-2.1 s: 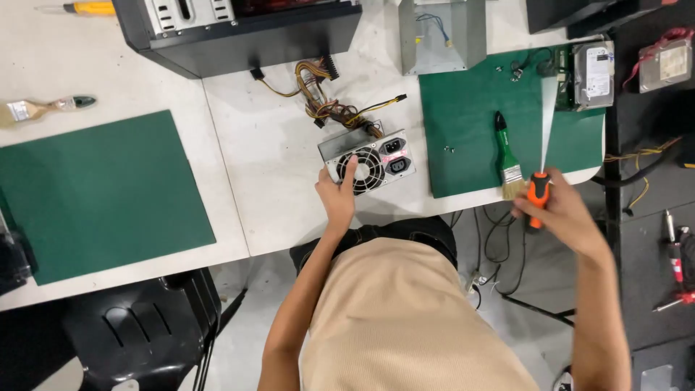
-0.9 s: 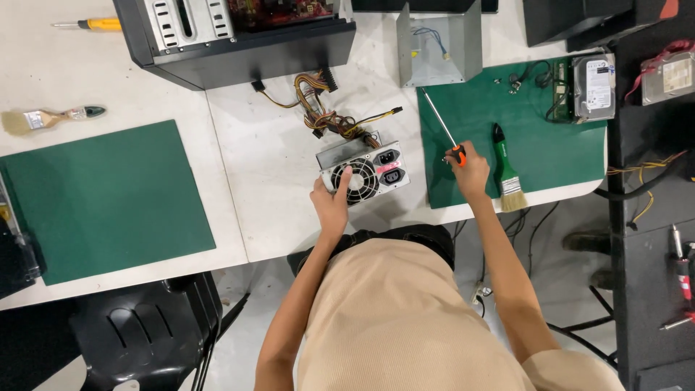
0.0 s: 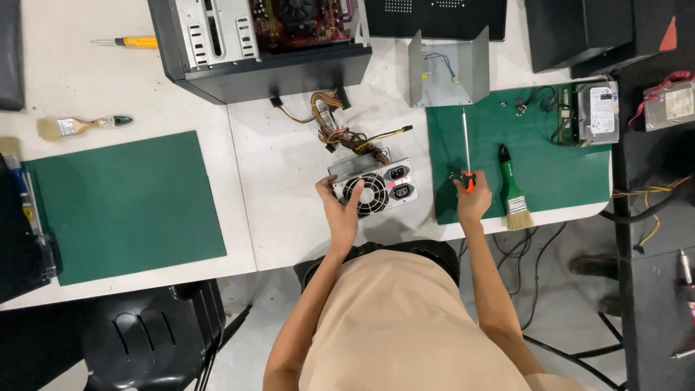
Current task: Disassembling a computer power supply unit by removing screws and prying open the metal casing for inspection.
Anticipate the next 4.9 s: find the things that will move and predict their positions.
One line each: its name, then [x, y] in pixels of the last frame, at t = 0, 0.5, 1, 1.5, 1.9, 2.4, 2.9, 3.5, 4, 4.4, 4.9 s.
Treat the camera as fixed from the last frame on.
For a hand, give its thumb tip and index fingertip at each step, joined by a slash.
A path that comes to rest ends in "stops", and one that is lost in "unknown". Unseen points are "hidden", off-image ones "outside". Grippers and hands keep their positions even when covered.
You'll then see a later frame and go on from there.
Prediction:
orange and black screwdriver: [468, 165] [475, 165] [485, 167] [494, 170] [491, 163] [494, 171] [464, 138] [377, 151] [380, 152] [403, 150] [472, 184]
left hand: [359, 180]/[333, 176] [352, 180]/[360, 173] [355, 186]/[347, 174] [347, 182]/[358, 187] [360, 189]/[361, 184] [364, 199]/[358, 189] [361, 184]/[362, 187] [363, 186]/[361, 183] [362, 184]/[359, 186] [358, 184]/[359, 185] [366, 186]/[366, 184]
right hand: [454, 181]/[465, 175] [466, 182]/[474, 178] [472, 184]/[480, 179] [471, 184]/[488, 181] [469, 178]/[481, 173] [473, 183]/[487, 179] [433, 163]/[446, 154] [361, 177]/[369, 167] [362, 176]/[371, 168] [402, 180]/[410, 157] [492, 200]/[487, 174]

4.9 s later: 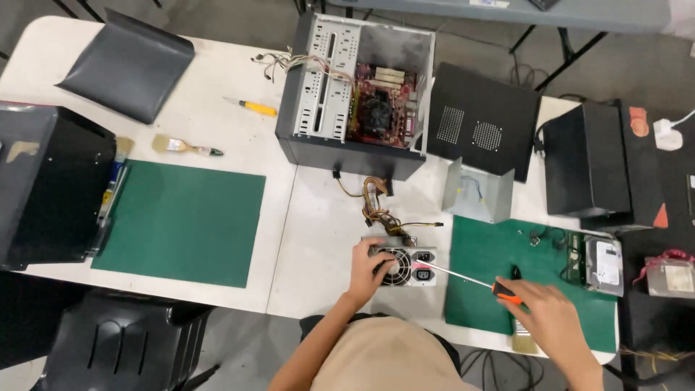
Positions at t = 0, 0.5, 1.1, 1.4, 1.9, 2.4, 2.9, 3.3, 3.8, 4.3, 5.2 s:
orange and black screwdriver: [485, 286] [476, 288] [466, 288] [469, 287] [466, 288] [469, 285] [468, 279] [463, 300] [442, 300] [415, 297] [394, 287]
left hand: [394, 259]/[395, 258] [390, 259]/[396, 258] [386, 258]/[395, 259] [380, 255]/[396, 261] [376, 255]/[396, 263] [373, 259]/[397, 264] [383, 255]/[360, 233] [373, 250]/[350, 271] stops
right hand: [502, 305]/[500, 280] [490, 306]/[489, 283] [484, 304]/[482, 283] [485, 304]/[486, 287] [478, 294]/[508, 307] [490, 300]/[488, 291] [489, 297]/[486, 279] [481, 313]/[477, 300] [463, 312]/[459, 300] [444, 300]/[428, 297] [384, 299]/[418, 279]

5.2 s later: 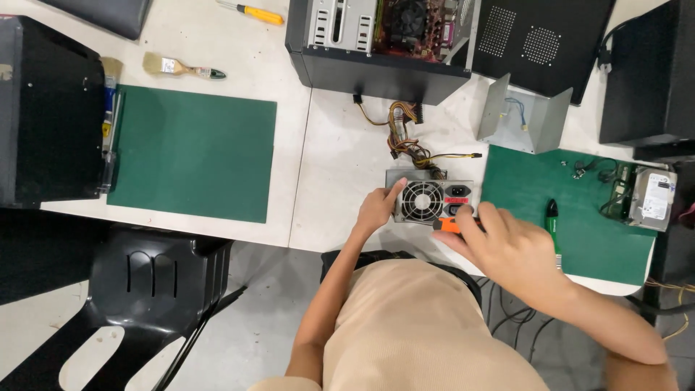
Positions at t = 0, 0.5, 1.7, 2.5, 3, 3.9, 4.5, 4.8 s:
orange and black screwdriver: [444, 225] [453, 227] [449, 234] [441, 236] [409, 251] [451, 236] [462, 221] [483, 232]
left hand: [407, 180]/[383, 204] [404, 177]/[382, 203] [407, 179]/[383, 202] [406, 179]/[382, 204] [405, 182]/[398, 207] [404, 177]/[379, 200] [403, 176]/[377, 199] [410, 185]/[389, 213]
right hand: [431, 237]/[474, 216] [451, 248]/[483, 232] [477, 273]/[481, 270] [477, 269]/[483, 274] [382, 286]/[413, 270] [447, 265]/[481, 229] [477, 213]/[518, 229] [507, 252]/[512, 230]

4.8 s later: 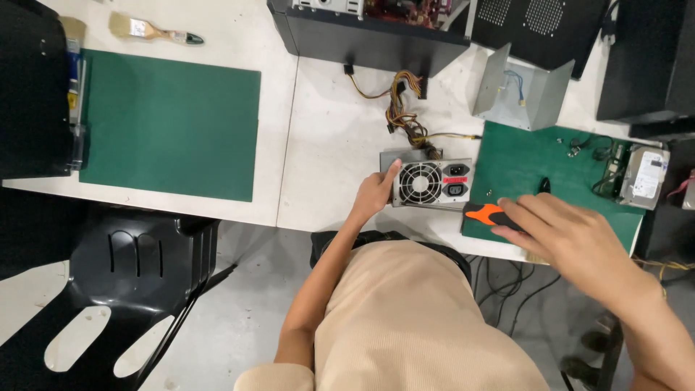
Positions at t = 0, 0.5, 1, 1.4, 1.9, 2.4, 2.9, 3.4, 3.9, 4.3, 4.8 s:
orange and black screwdriver: [476, 212] [471, 225] [455, 239] [487, 210] [475, 214] [450, 227] [444, 214] [452, 213] [463, 213] [475, 234] [487, 241]
left hand: [401, 162]/[379, 192] [400, 161]/[379, 189] [400, 161]/[380, 187] [401, 163]/[378, 188] [401, 163]/[379, 188] [389, 155]/[393, 188] [399, 163]/[389, 193] [401, 163]/[388, 192] [398, 166]/[394, 199] [404, 173]/[396, 203] [407, 177]/[399, 206]
right hand: [500, 233]/[506, 210] [525, 253]/[485, 241] [504, 287]/[472, 283] [527, 208]/[531, 208] [532, 228]/[498, 226] [487, 256]/[462, 256] [507, 230]/[445, 220] [496, 226]/[476, 229] [470, 219]/[506, 228] [513, 234]/[512, 234] [537, 240]/[528, 240]

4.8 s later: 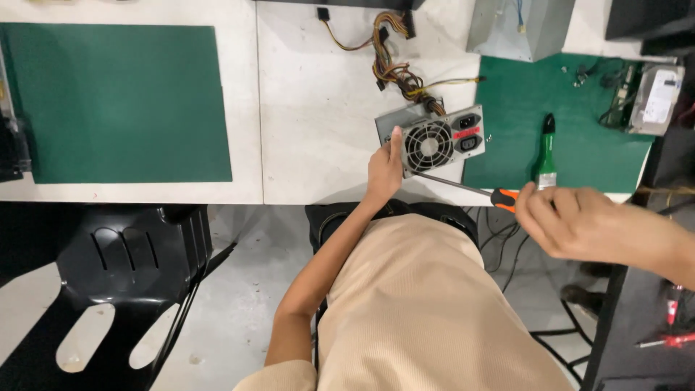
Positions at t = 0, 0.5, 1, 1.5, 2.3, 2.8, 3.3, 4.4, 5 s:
power supply unit with fan and cables: [431, 138] [433, 139] [436, 138] [437, 139] [442, 141] stops
orange and black screwdriver: [495, 195] [499, 189] [497, 196] [495, 185] [502, 190] [508, 185] [517, 197] stops
left hand: [399, 133]/[393, 167] [400, 134]/[395, 166] [404, 136]/[401, 166] [406, 138]/[404, 169] [410, 139]/[407, 170] stops
right hand: [553, 188]/[542, 190] [551, 187]/[528, 175] [521, 222]/[535, 209] [514, 187]/[543, 193] [521, 217]/[521, 189] [521, 199]/[574, 176] [529, 211]/[558, 224] [537, 207]/[554, 192] [531, 221]/[556, 195]

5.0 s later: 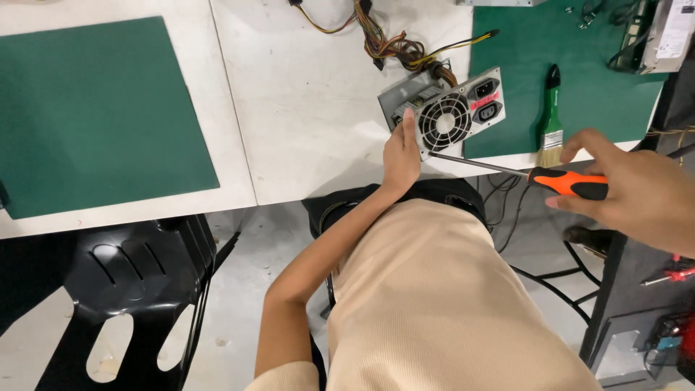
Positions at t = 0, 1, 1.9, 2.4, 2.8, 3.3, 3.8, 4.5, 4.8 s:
power supply unit with fan and cables: [443, 112] [451, 117] [447, 106] [446, 105] [453, 107] [453, 105] [449, 123] [407, 117] [406, 114]
orange and black screwdriver: [527, 175] [535, 183] [512, 186] [512, 191] [593, 219] [543, 143] [532, 112] [555, 106] [555, 106]
left hand: [410, 117]/[410, 149] [419, 121]/[424, 149] [411, 110]/[413, 142] [411, 109]/[423, 112] [415, 109]/[411, 137] [427, 105]/[403, 98] [431, 148]/[422, 123] [378, 157]/[384, 137] [388, 161]/[388, 135]
right hand: [548, 197]/[574, 165] [561, 180]/[572, 209] [529, 211]/[534, 178] [518, 218]/[551, 200] [611, 251]/[614, 213] [526, 167]/[538, 159] [508, 144]/[529, 133] [480, 112]/[493, 92] [414, 132]/[414, 114]

